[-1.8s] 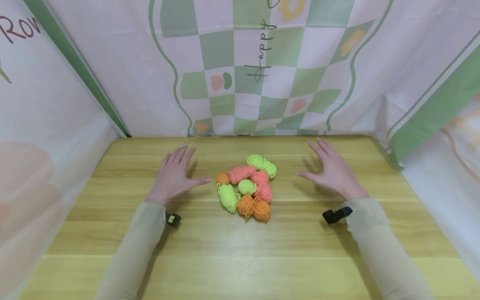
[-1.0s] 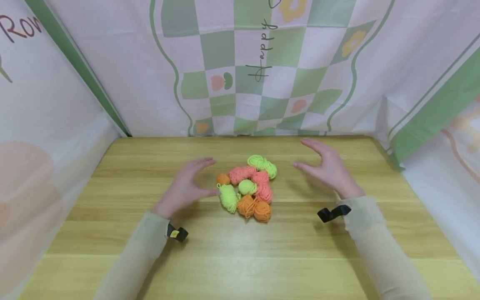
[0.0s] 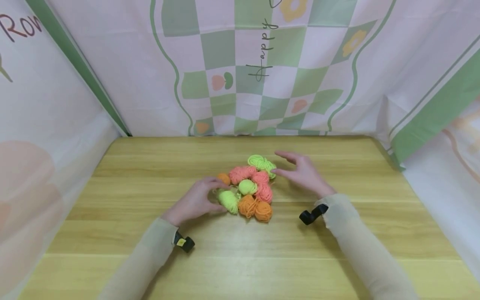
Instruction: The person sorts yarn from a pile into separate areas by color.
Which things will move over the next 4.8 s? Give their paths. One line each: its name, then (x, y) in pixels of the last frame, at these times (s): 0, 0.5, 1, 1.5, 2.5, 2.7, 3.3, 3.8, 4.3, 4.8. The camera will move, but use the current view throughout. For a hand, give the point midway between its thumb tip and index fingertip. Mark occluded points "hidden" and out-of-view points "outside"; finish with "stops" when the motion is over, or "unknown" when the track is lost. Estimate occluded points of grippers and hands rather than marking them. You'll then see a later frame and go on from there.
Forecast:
oblong lime green yarn skein: (229, 201) (228, 202) (226, 202) (221, 193) (194, 172) (187, 169) (163, 156) (152, 150) (141, 150) (137, 155)
left hand: (238, 200) (238, 202) (235, 201) (228, 193) (199, 175) (192, 172) (170, 160) (159, 155) (147, 154) (143, 158)

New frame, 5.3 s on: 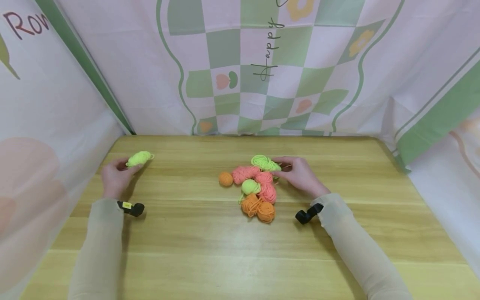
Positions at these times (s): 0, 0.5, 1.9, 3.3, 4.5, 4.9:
loosely wound lime green yarn bundle: (265, 163) (266, 164) (267, 155) (241, 149) (198, 170) (188, 159)
right hand: (281, 166) (282, 167) (284, 157) (259, 153) (217, 170) (207, 158)

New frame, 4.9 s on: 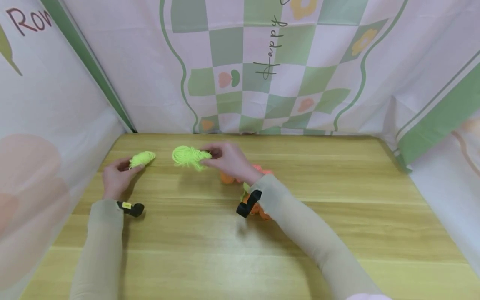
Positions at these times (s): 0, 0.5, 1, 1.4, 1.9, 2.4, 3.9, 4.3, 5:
loosely wound lime green yarn bundle: (191, 157) (180, 144) (170, 143) (167, 145) (169, 157) (170, 164) stops
right hand: (210, 157) (199, 144) (189, 142) (186, 144) (187, 155) (186, 162) (182, 150) (181, 133) (206, 114)

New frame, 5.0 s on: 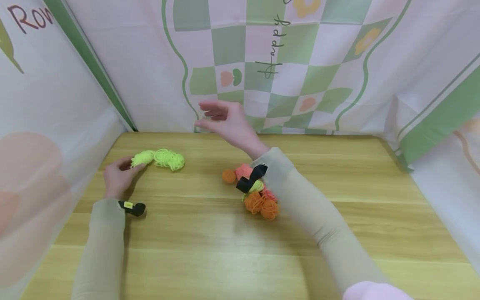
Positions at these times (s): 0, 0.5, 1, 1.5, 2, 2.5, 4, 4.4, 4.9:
right hand: (208, 114) (232, 121) (249, 136) (259, 152) (261, 171) (258, 180) (257, 186) stops

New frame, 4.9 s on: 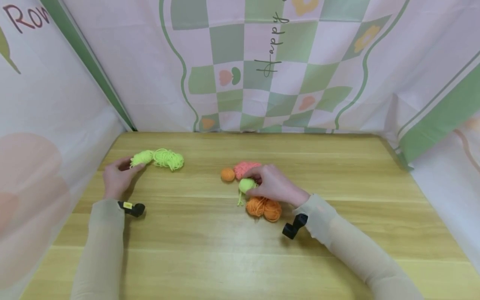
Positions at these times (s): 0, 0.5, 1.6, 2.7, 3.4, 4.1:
small round lime green yarn ball: (247, 186) (243, 173) (227, 162) (196, 165) (176, 160) (159, 160)
right hand: (254, 186) (251, 174) (236, 162) (205, 165) (185, 158) (169, 159)

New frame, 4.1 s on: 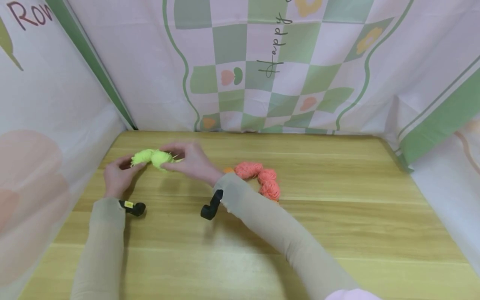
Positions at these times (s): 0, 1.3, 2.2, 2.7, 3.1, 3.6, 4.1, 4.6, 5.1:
small round lime green yarn ball: (161, 159) (166, 175) (161, 171) stops
left hand: (149, 159) (149, 159) (150, 159) (150, 158) (148, 156) (154, 146) (173, 144) (201, 150) (228, 160)
right hand: (170, 159) (174, 177) (174, 168) (176, 159) (181, 147) (192, 133) (215, 131) (246, 137) (268, 153)

